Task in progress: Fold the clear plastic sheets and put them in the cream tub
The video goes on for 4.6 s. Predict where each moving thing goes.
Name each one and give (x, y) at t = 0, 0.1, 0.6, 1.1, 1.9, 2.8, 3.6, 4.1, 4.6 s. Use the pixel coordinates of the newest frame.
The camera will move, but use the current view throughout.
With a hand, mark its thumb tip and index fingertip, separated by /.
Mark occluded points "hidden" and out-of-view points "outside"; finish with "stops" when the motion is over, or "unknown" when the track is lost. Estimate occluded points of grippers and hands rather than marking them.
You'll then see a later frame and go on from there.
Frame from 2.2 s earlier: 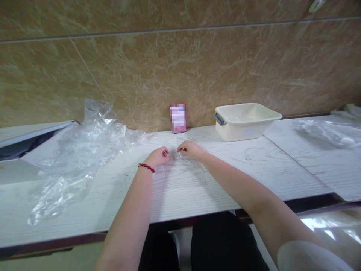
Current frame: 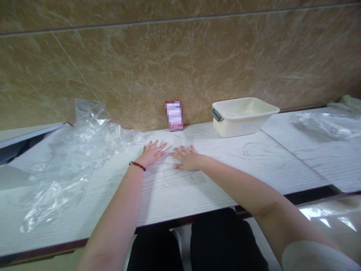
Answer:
clear plastic sheet: (178, 158) (178, 158) (178, 157) (179, 160) (172, 149) (176, 142) (178, 146) stops
left hand: (166, 152)/(166, 145) (168, 155)/(169, 149) (166, 172)/(165, 163) (167, 175)/(163, 176) (156, 141)/(159, 142) (167, 142)/(167, 146) (168, 146)/(168, 143) (171, 149)/(169, 141) (168, 151)/(167, 145)
right hand: (173, 167)/(171, 153) (172, 167)/(171, 153) (172, 166)/(170, 152) (180, 161)/(175, 152) (183, 147)/(179, 146) (185, 143)/(187, 142) (192, 143)/(189, 143) (192, 142)/(189, 140) (190, 146)/(189, 145)

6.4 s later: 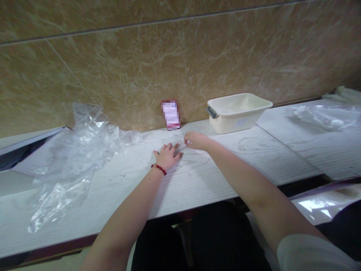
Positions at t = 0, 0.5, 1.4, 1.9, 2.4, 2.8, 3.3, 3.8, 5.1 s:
clear plastic sheet: (180, 148) (180, 143) (174, 145) (176, 149) (176, 147) (174, 145) (173, 146) (177, 146) (173, 146)
left hand: (182, 153)/(179, 145) (178, 147)/(180, 146) (165, 143)/(167, 137) (160, 143)/(162, 146) (170, 150)/(171, 145) (169, 150)/(168, 141) (168, 152)/(167, 141) (175, 153)/(171, 139) (175, 152)/(172, 136)
right hand: (188, 145)/(185, 145) (184, 143)/(181, 137) (182, 138)/(180, 137) (186, 141)/(184, 141) (184, 134)/(181, 139) (182, 147)/(177, 136) (182, 146)/(177, 138) (183, 134)/(185, 139) (177, 143)/(178, 143)

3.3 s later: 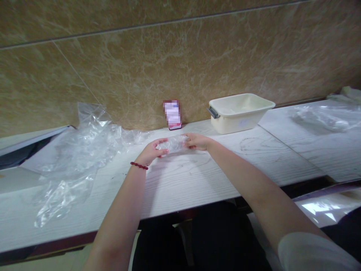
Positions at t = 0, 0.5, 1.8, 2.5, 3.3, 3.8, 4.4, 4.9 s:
clear plastic sheet: (174, 145) (179, 146) (175, 146) (188, 123) (226, 109) hidden hidden hidden
left hand: (169, 151)/(168, 140) (176, 153)/(173, 139) (176, 152)/(173, 136) (176, 151)/(171, 134) (165, 158)/(165, 148) (155, 160)/(153, 150) (142, 161)/(141, 158) (136, 158)/(136, 155)
right hand: (183, 146)/(179, 138) (185, 134)/(186, 139) (179, 142)/(179, 143) (193, 117)/(194, 117) (230, 103)/(232, 105) unknown

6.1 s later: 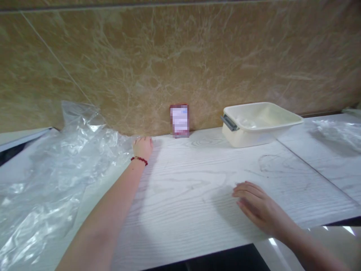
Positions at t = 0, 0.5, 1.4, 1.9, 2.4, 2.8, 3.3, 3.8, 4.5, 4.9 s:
clear plastic sheet: (131, 146) (133, 141) (205, 137) (204, 143) (201, 128) (192, 121) (192, 158) (192, 157) (180, 167) (181, 174)
left hand: (152, 141)/(151, 142) (148, 138)/(149, 139) (189, 137)/(187, 137) (190, 145)/(188, 148) (169, 138)/(169, 142) (153, 138)/(151, 138) (176, 171)/(162, 162) (180, 161)/(181, 153) (177, 160)/(172, 150) (181, 192)/(180, 176)
right hand: (239, 204)/(232, 197) (233, 171)/(228, 173) (203, 127)/(203, 132) (207, 120)/(207, 129) (203, 110)/(202, 117) (202, 135)/(192, 133) (200, 191)/(191, 187) (206, 171)/(196, 164) (189, 156)/(188, 144) (193, 180)/(192, 162)

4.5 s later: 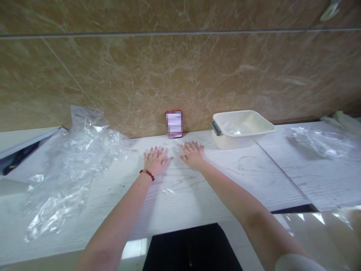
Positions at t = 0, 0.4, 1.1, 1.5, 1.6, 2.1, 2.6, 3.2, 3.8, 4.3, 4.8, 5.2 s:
clear plastic sheet: (173, 164) (173, 170) (177, 188) (177, 189) (177, 188) (178, 189) (178, 187) (182, 169) (177, 172) stops
left hand: (170, 159)/(166, 149) (172, 185)/(172, 172) (161, 207)/(158, 187) (162, 207)/(158, 187) (163, 207)/(159, 187) (164, 209)/(160, 186) (162, 209)/(165, 200) (182, 172)/(182, 167) (186, 169)/(186, 167) (181, 172)/(182, 172) (181, 176)/(183, 173) (181, 177)/(183, 171)
right hand: (180, 155)/(181, 145) (182, 175)/(182, 161) (195, 208)/(194, 185) (195, 209)/(194, 186) (194, 209)/(194, 186) (196, 210)/(195, 190) (198, 204)/(196, 199) (196, 166)/(197, 166) (188, 174)/(187, 172) (195, 172)/(192, 170) (193, 178)/(189, 172) (193, 180)/(188, 172)

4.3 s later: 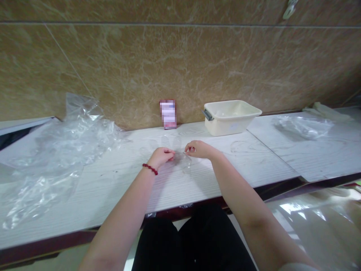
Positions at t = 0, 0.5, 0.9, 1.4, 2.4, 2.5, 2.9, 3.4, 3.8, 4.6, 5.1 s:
clear plastic sheet: (171, 155) (172, 155) (171, 156) (171, 156) (171, 156) (171, 156) (168, 156) (162, 157) stops
left hand: (175, 155)/(176, 155) (175, 158)/(176, 157) (175, 159)/(176, 156) (174, 159)/(175, 157) (166, 157)/(171, 156) (167, 156)/(170, 153) (173, 165)/(172, 161) (142, 151)/(136, 153) (145, 148)/(144, 148) (152, 157)/(152, 150) (150, 152)/(152, 150)
right hand: (188, 154)/(186, 153) (186, 159)/(182, 156) (187, 161)/(182, 156) (186, 162)/(181, 153) (187, 163)/(181, 155) (187, 163)/(181, 155) (188, 164)/(181, 155) (187, 162)/(181, 154) (174, 148)/(171, 147) (160, 147)/(156, 148) (165, 150)/(160, 151)

